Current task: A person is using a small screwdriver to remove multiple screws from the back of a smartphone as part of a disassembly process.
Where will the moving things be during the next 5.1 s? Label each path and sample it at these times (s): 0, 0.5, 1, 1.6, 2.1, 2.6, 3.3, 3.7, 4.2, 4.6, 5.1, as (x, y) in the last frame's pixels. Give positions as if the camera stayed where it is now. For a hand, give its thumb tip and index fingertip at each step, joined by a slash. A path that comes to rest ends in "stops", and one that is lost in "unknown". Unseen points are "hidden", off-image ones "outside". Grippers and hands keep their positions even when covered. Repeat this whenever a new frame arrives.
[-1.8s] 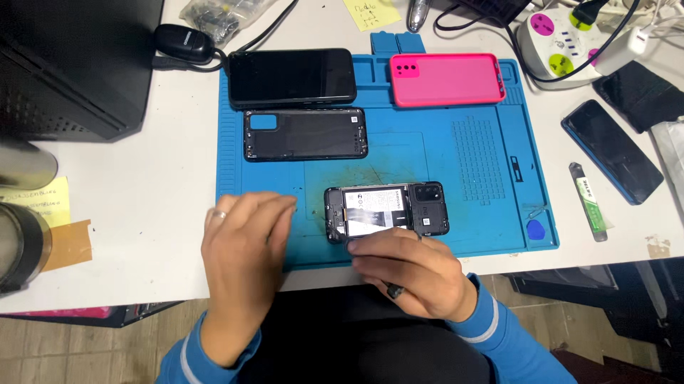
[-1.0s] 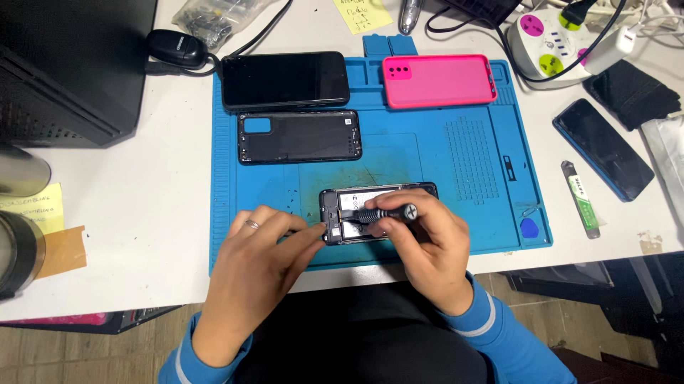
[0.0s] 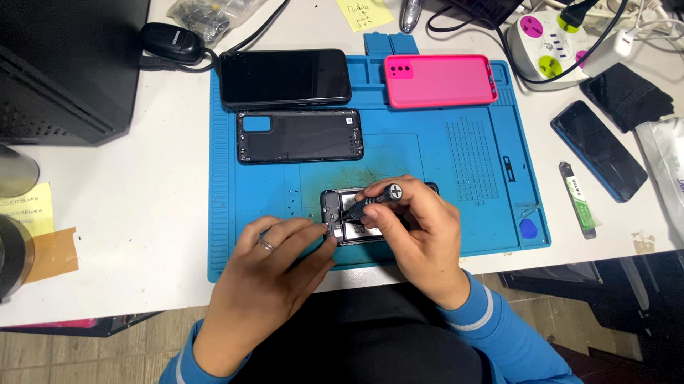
small black precision screwdriver: (369, 204) (347, 193) (351, 198) (349, 192) (349, 189) (356, 188) (357, 191) (369, 187) stops
right hand: (370, 205)/(371, 200) (355, 192)/(332, 192) (348, 201)/(344, 184) (351, 189)/(342, 189) (352, 187)/(333, 188) (344, 194)/(356, 185) (342, 204)/(349, 190) (369, 187)/(364, 180) (365, 191)/(362, 187) (374, 185)/(364, 184) (372, 190)/(361, 188)

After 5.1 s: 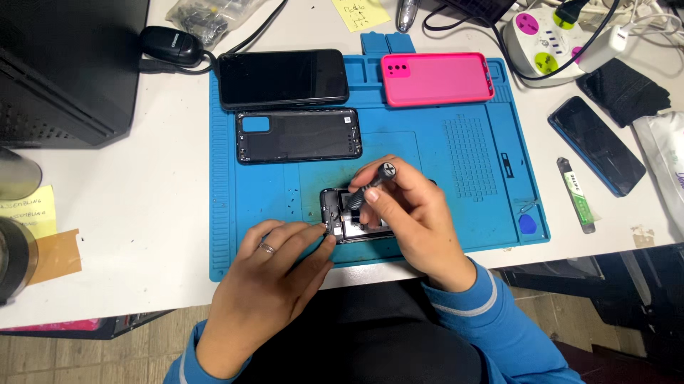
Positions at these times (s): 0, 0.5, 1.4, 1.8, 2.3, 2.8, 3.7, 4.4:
small black precision screwdriver: (367, 190) (369, 199) (364, 200) (356, 200) (363, 197) (362, 187) (340, 210) (339, 211)
left hand: (330, 263)/(332, 242) (329, 263)/(331, 243) (330, 264)/(331, 242) (330, 262)/(331, 243) (330, 263)/(332, 243) (330, 262)/(331, 243) (276, 223)/(284, 214) (292, 227)/(298, 212)
right hand: (370, 188)/(359, 187) (373, 197)/(361, 196) (363, 204)/(351, 199) (354, 202)/(349, 179) (354, 203)/(360, 196) (358, 197)/(346, 170) (344, 213)/(334, 206) (339, 215)/(331, 207)

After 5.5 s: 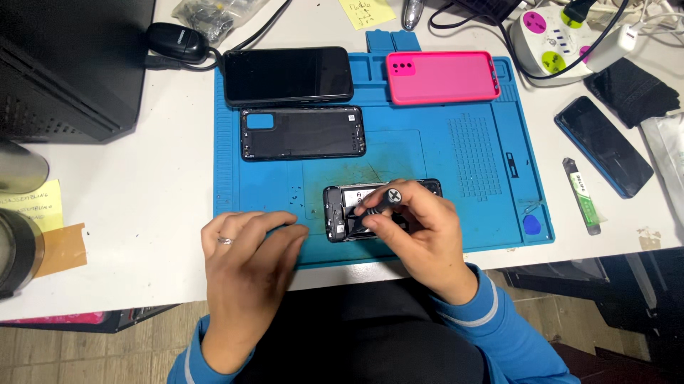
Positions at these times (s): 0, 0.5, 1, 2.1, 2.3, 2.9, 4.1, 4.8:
small black precision screwdriver: (374, 211) (375, 212) (363, 221) (357, 216) (353, 220) (362, 212) stops
left hand: (302, 228)/(302, 236) (302, 230)/(302, 236) (320, 250)/(326, 244) stops
right hand: (364, 218)/(372, 208) (364, 219)/(370, 209) (367, 225)/(351, 219) (359, 215)/(343, 227) (353, 220)/(323, 214) (349, 223)/(358, 204) (364, 215)/(362, 214) (365, 217)/(357, 212)

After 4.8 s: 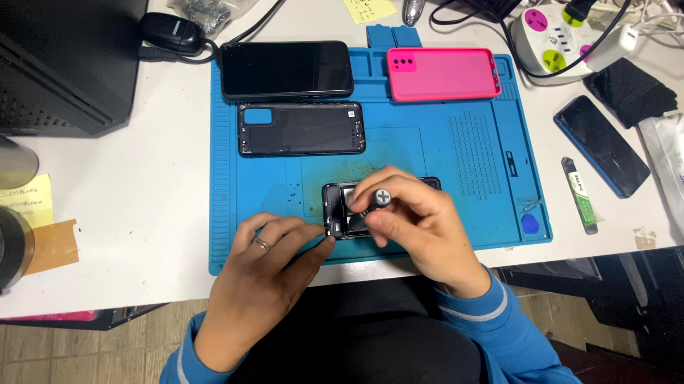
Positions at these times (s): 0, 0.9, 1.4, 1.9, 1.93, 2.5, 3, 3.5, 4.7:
small black precision screwdriver: (368, 210) (388, 205) (404, 202) (404, 199) (399, 200) (378, 204) (376, 205) (375, 208) (387, 219)
left hand: (319, 251)/(328, 242) (329, 241)/(332, 236) (333, 230)/(337, 243) (345, 226)/(340, 231) (345, 229)/(340, 232) (329, 252)/(331, 242) stops
right hand: (366, 215)/(358, 210) (381, 208)/(373, 193) (398, 202)/(389, 190) (396, 204)/(391, 187) (392, 209)/(394, 187) (370, 214)/(383, 202) (368, 215)/(384, 206) (369, 219)/(374, 204) (390, 223)/(371, 215)

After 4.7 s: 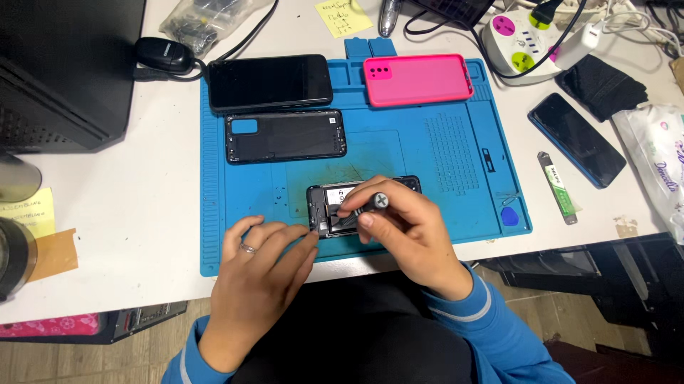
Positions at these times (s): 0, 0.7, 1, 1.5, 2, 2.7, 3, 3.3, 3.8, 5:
small black precision screwdriver: (360, 211) (369, 204) (366, 199) (363, 201) (345, 212) (337, 217) (324, 216) (316, 218) (315, 222) (320, 209)
left hand: (314, 248)/(314, 237) (286, 210)/(285, 211) (271, 205)/(270, 200) (268, 214)/(269, 209) (303, 248)/(303, 242) (302, 246)/(303, 242) (301, 247)/(303, 242) (301, 247)/(302, 244) (303, 247)/(302, 241) (302, 247)/(309, 232)
right hand: (362, 215)/(346, 209) (375, 208)/(360, 200) (375, 200)/(363, 192) (364, 205)/(361, 195) (338, 218)/(339, 205) (330, 222)/(326, 214) (320, 223)/(308, 219) (321, 216)/(303, 214) (314, 220)/(296, 225) (317, 208)/(294, 194)

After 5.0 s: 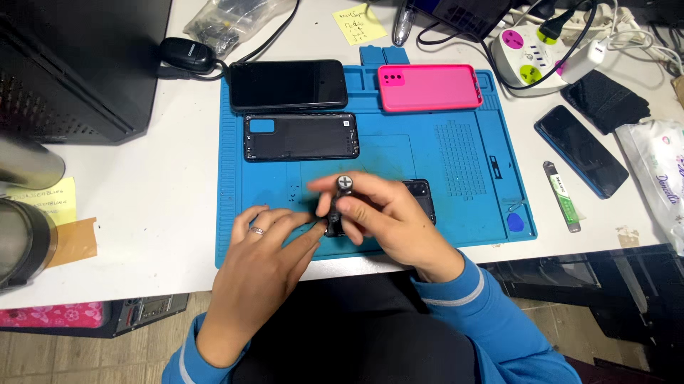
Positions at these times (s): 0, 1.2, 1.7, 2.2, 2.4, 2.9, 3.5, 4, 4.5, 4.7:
small black precision screwdriver: (338, 204) (339, 202) (345, 200) (350, 210) (346, 206) (351, 212) (353, 207) stops
right hand: (337, 202)/(313, 189) (328, 212)/(329, 187) (330, 213)/(334, 204) (335, 223)/(324, 203) (341, 216)/(326, 196) (346, 217)/(326, 206) (351, 209)/(333, 201) (358, 205)/(340, 199) stops

